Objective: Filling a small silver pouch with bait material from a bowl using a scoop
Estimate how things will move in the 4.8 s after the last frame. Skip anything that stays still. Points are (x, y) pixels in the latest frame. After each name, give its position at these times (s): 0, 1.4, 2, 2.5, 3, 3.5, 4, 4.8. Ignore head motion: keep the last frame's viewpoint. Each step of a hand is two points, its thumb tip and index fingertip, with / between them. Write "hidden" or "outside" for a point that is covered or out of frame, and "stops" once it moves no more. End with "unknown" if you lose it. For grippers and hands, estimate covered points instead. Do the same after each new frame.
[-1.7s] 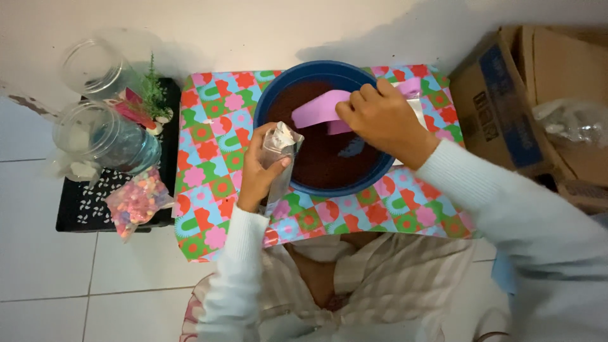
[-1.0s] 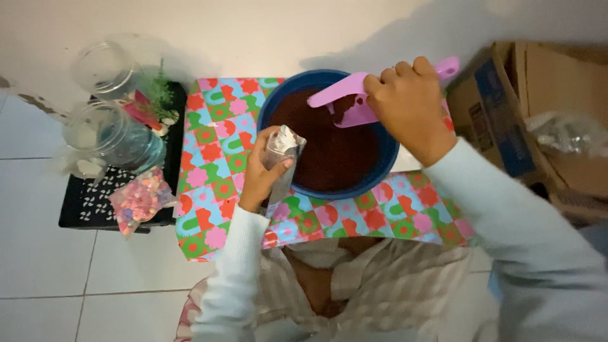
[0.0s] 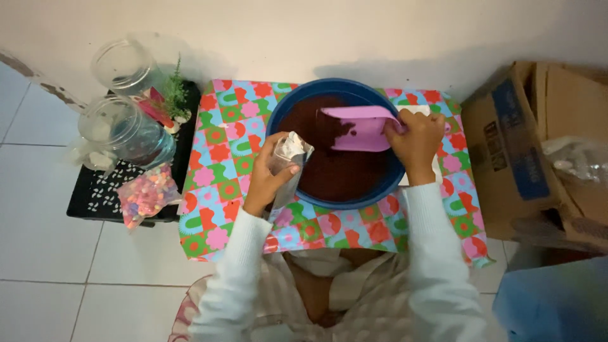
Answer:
pink plastic scoop: (371, 128) (387, 123) (379, 112) (384, 120) (385, 143) (385, 140) (365, 107) (372, 122)
right hand: (383, 122)/(402, 127) (402, 112)/(405, 114) (398, 100)/(408, 111) (395, 105)/(396, 111) (400, 137)/(400, 138) (396, 133)/(405, 137) (376, 100)/(386, 108) (398, 118)/(393, 117)

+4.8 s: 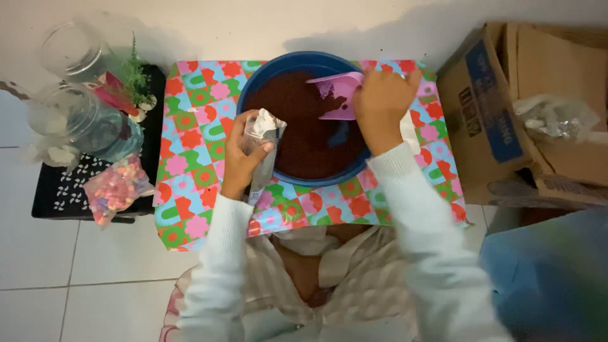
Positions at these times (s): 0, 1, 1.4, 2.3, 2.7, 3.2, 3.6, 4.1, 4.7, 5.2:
pink plastic scoop: (348, 95) (352, 106) (351, 105) (351, 106) (357, 108) (361, 96) (367, 97) (362, 96) (376, 89) (365, 101)
right hand: (374, 89)/(368, 89) (362, 108)/(372, 109) (362, 106)/(373, 111) (362, 106)/(372, 111) (369, 106)/(382, 110) (369, 88)/(381, 96) (382, 85)/(382, 96) (373, 87)/(375, 84) (395, 78)/(402, 80) (385, 92)/(389, 89)

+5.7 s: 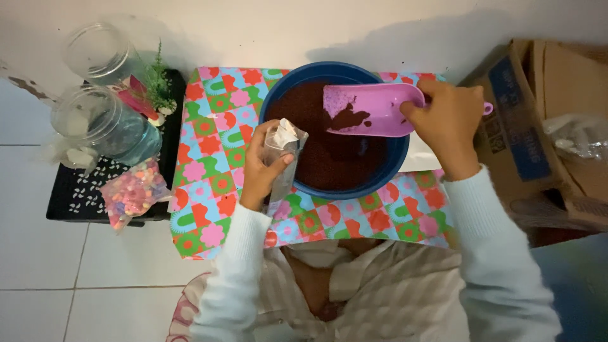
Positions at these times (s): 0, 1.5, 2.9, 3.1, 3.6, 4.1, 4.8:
pink plastic scoop: (385, 109) (376, 111) (355, 111) (347, 115) (360, 113) (389, 145) (389, 145)
small silver pouch with clear front: (283, 159) (291, 156) (285, 159) (270, 161) (266, 156) (319, 140) (330, 122)
left hand: (293, 156)/(280, 124) (311, 162)/(294, 125) (306, 164)/(283, 121) (293, 172)/(251, 121) (290, 153)/(247, 115) (339, 122)/(310, 81) (336, 69)/(312, 73)
right hand: (408, 107)/(420, 107) (399, 101)/(423, 115) (380, 117)/(396, 128) (372, 120)/(385, 129) (381, 121)/(393, 123) (329, 183)/(335, 118) (309, 187)/(334, 122)

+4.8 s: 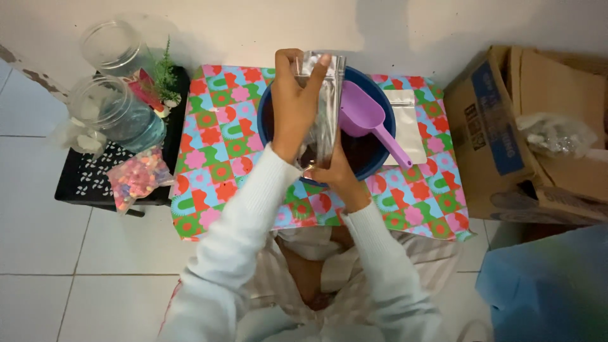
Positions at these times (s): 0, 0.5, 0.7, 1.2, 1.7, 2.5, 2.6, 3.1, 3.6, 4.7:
pink plastic scoop: (366, 115) (366, 115) (366, 115) (366, 115) (366, 115) (366, 115) (366, 115) (366, 115) (361, 114) (382, 108)
small silver pouch with clear front: (321, 109) (325, 104) (335, 105) (326, 97) (308, 105) (304, 109) (304, 110) (274, 115) (273, 143) (274, 140)
left hand: (326, 59)/(305, 63) (344, 126)/(308, 80) (352, 136)/(307, 82) (339, 103)/(304, 62) (320, 104)/(285, 70) (320, 108)/(283, 82) (320, 110)/(284, 84) (289, 105)/(244, 78) (296, 155)/(259, 117) (293, 159)/(264, 117)
right hand: (302, 171)/(326, 112) (314, 166)/(346, 111) (312, 167)/(339, 121) (304, 152)/(332, 111) (291, 165)/(310, 123) (290, 166)/(307, 122) (289, 170)/(304, 123) (299, 181)/(302, 126) (385, 127)/(401, 135) (396, 117)/(407, 108)

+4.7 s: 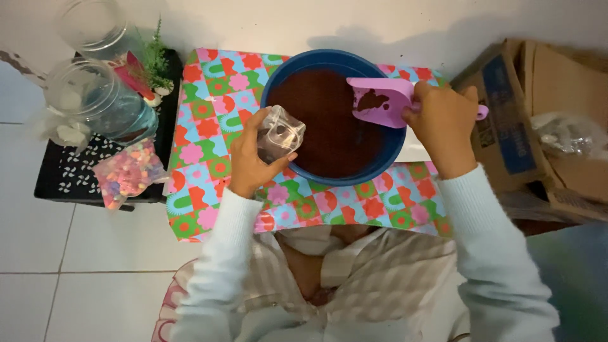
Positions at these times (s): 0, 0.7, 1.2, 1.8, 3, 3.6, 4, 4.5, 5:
pink plastic scoop: (394, 103) (383, 111) (366, 114) (356, 116) (364, 117) stops
small silver pouch with clear front: (279, 136) (279, 136) (279, 136) (277, 135) (278, 133) (277, 134) (277, 133) (276, 134) (254, 134)
left hand: (298, 156)/(268, 110) (299, 155)/(269, 108) (299, 154)/(269, 108) (295, 151)/(265, 107) (296, 151)/(265, 108) (298, 151)/(266, 107) (297, 151)/(266, 107) (296, 150)/(265, 107) (277, 154)/(235, 109)
right hand: (406, 111)/(417, 102) (387, 119)/(406, 115) (370, 125)/(389, 118) (363, 116)/(373, 118) (371, 121)/(384, 129) stops

